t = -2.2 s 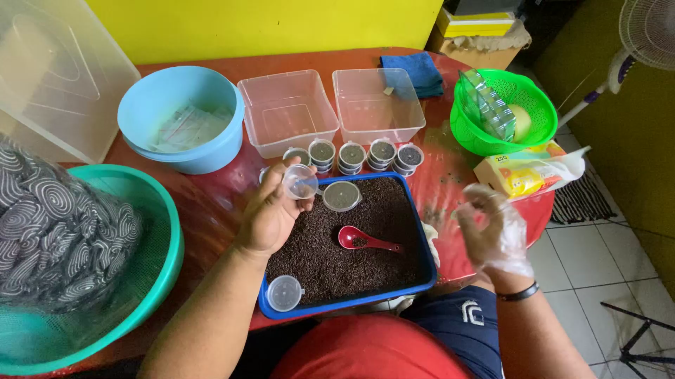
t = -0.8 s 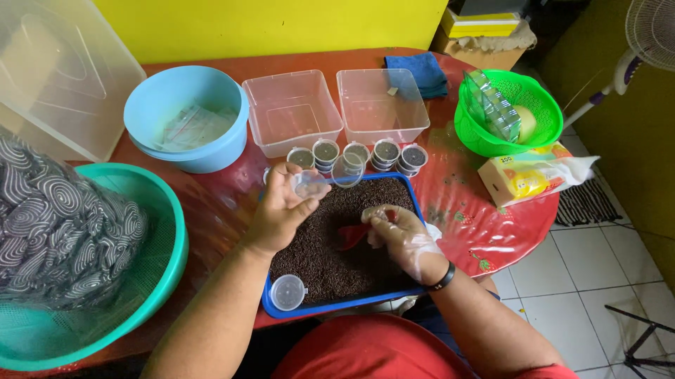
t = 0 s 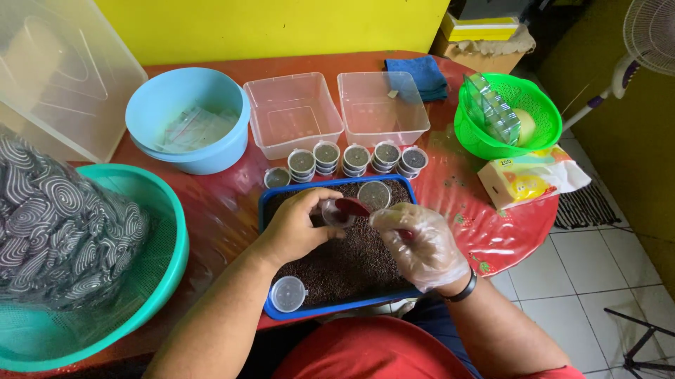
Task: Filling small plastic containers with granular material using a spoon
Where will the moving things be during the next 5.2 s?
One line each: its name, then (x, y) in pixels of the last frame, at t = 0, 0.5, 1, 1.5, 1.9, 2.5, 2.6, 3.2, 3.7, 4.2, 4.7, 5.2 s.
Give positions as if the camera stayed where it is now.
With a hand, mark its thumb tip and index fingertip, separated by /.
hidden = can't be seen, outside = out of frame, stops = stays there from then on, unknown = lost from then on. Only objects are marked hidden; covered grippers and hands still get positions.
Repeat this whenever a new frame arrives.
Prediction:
red plastic spoon: (361, 211) (360, 227) (357, 230) (373, 214) (380, 212) (354, 237) (357, 235) (366, 213) (364, 227) (358, 236) (366, 215) (364, 233)
small clear cup with hinged lid: (335, 213) (318, 192) (326, 199) (335, 216) (332, 210) (325, 209) (325, 210) (334, 222) (320, 208) (321, 211) (331, 222) (322, 210)
left hand: (347, 235)/(341, 195) (332, 201)/(320, 175) (335, 215)/(328, 183) (340, 234)/(340, 194) (336, 228)/(334, 185) (336, 230)/(326, 190) (339, 235)/(324, 193) (343, 248)/(336, 207) (332, 219)/(320, 190) (333, 222)/(321, 197) (343, 249)/(330, 208) (335, 225)/(321, 197)
right hand: (396, 214)/(390, 210) (370, 214)/(368, 215) (369, 215)/(368, 216) (406, 210)/(399, 208) (416, 218)/(411, 215) (364, 222)/(361, 226) (372, 219)/(372, 220) (398, 212)/(393, 211) (380, 212)/(376, 216) (374, 217)/(369, 220) (401, 213)/(394, 212) (381, 214)/(378, 219)

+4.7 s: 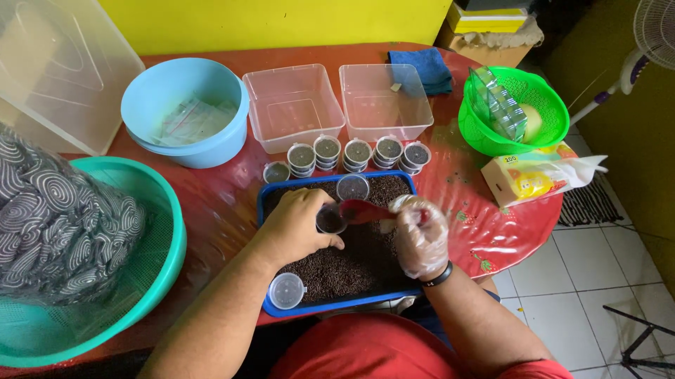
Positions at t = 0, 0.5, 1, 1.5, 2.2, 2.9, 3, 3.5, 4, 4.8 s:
red plastic spoon: (367, 213) (365, 230) (357, 236) (375, 220) (378, 218) (352, 235) (354, 232) (377, 207) (378, 208) (367, 216)
small clear cup with hinged lid: (331, 219) (322, 207) (322, 208) (328, 211) (327, 214) (325, 202) (327, 203) (335, 208) (334, 208) (331, 203)
left hand: (344, 246)/(330, 204) (336, 222)/(321, 193) (332, 219)/(326, 192) (342, 228)/(335, 193) (339, 227)/(332, 199) (333, 217)/(327, 186) (336, 217)/(335, 183) (335, 224)/(343, 185) (339, 226)/(340, 187) (338, 222)/(334, 184)
right hand: (403, 210)/(396, 209) (382, 212)/(379, 216) (370, 215)/(363, 218) (419, 202)/(406, 205) (415, 203)/(403, 205) (367, 217)/(359, 219) (374, 213)/(364, 214) (425, 201)/(412, 203) (417, 191)/(403, 199) (392, 194)/(381, 198)

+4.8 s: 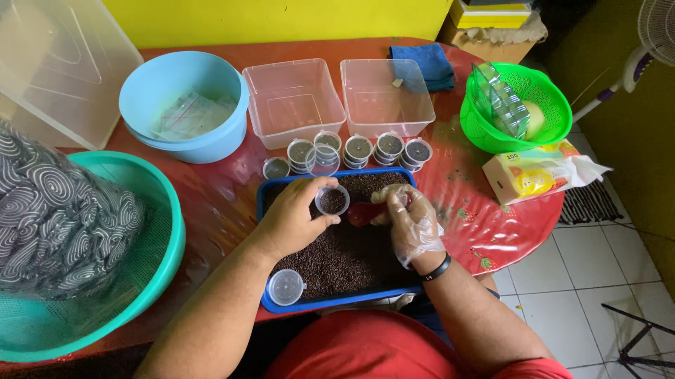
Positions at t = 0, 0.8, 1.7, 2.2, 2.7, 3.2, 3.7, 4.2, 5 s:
red plastic spoon: (368, 213) (381, 207) (370, 220) (367, 204) (364, 227) (367, 228) (382, 204) (358, 231) (384, 203)
small clear cup with hinged lid: (331, 200) (334, 210) (334, 207) (337, 212) (335, 209) (334, 209) (337, 213) (336, 211) (339, 218)
left hand: (338, 219)/(335, 180) (337, 228)/(339, 190) (334, 227)/(338, 190) (343, 231)/(341, 191) (339, 228)/(340, 190) (339, 229)/(340, 189) (339, 230)/(343, 193) (342, 230)/(344, 192) (341, 238)/(345, 197)
right hand: (393, 191)/(382, 195) (424, 193)/(409, 193) (408, 193)/(392, 200) (412, 205)/(395, 205) (379, 204)/(372, 209) (402, 199)/(384, 210) (433, 194)/(405, 198) (367, 208)/(356, 219) (444, 201)/(414, 202)

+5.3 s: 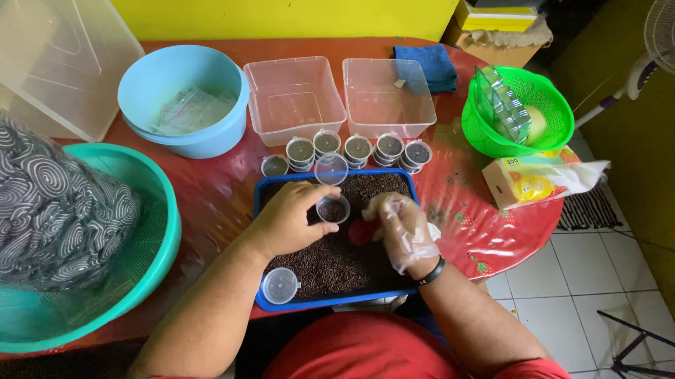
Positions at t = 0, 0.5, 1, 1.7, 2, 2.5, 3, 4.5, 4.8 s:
red plastic spoon: (365, 228) (362, 234) (358, 245) (358, 242) (366, 233) (370, 234) (361, 239) (362, 241) (359, 236)
small clear cup with hinged lid: (332, 208) (318, 220) (322, 259) stops
left hand: (338, 226)/(341, 189) (327, 239)/(323, 201) (332, 273)/(324, 240) stops
right hand: (382, 202)/(368, 215) (380, 199)/(365, 212) (409, 230)/(378, 234) (367, 209)/(357, 223) (396, 202)/(380, 211) (389, 198)/(374, 212) (378, 203)/(366, 215) (378, 201)/(364, 213) (407, 209)/(384, 216)

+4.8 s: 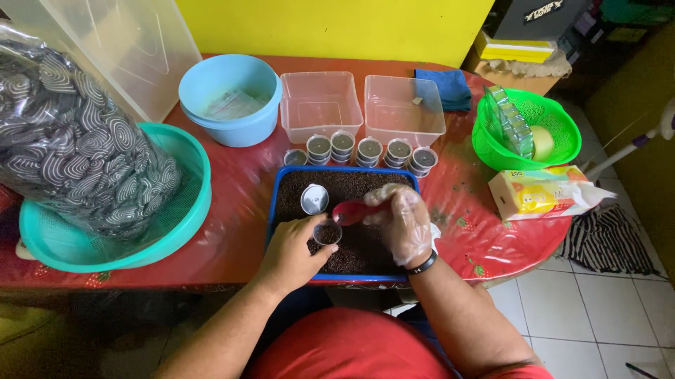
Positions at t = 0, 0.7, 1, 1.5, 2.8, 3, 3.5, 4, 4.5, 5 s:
red plastic spoon: (356, 213) (366, 229) (365, 231) (366, 223) (359, 213) (369, 213) (359, 227) (361, 208) (360, 227) (354, 213)
right hand: (401, 191)/(381, 198) (375, 191)/(366, 205) (370, 193)/(361, 206) (388, 186)/(373, 197) (407, 190)/(387, 195) (409, 186)/(390, 193) (375, 192)/(361, 202) (407, 185)/(387, 192) (374, 190)/(362, 201) (401, 190)/(384, 194)

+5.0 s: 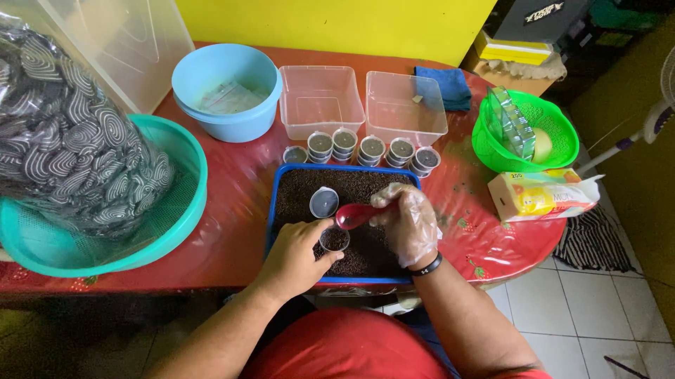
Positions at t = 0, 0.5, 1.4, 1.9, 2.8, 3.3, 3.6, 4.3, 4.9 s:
red plastic spoon: (360, 215) (363, 229) (369, 209) (360, 231) (367, 221) (368, 219) (359, 216) (363, 229) (375, 207)
right hand: (409, 192)/(390, 196) (378, 191)/(366, 206) (413, 184)/(396, 188) (376, 193)/(365, 204) (387, 185)/(375, 193) (400, 184)/(385, 188) (409, 192)/(390, 196) (383, 189)/(370, 195) (414, 185)/(397, 184)

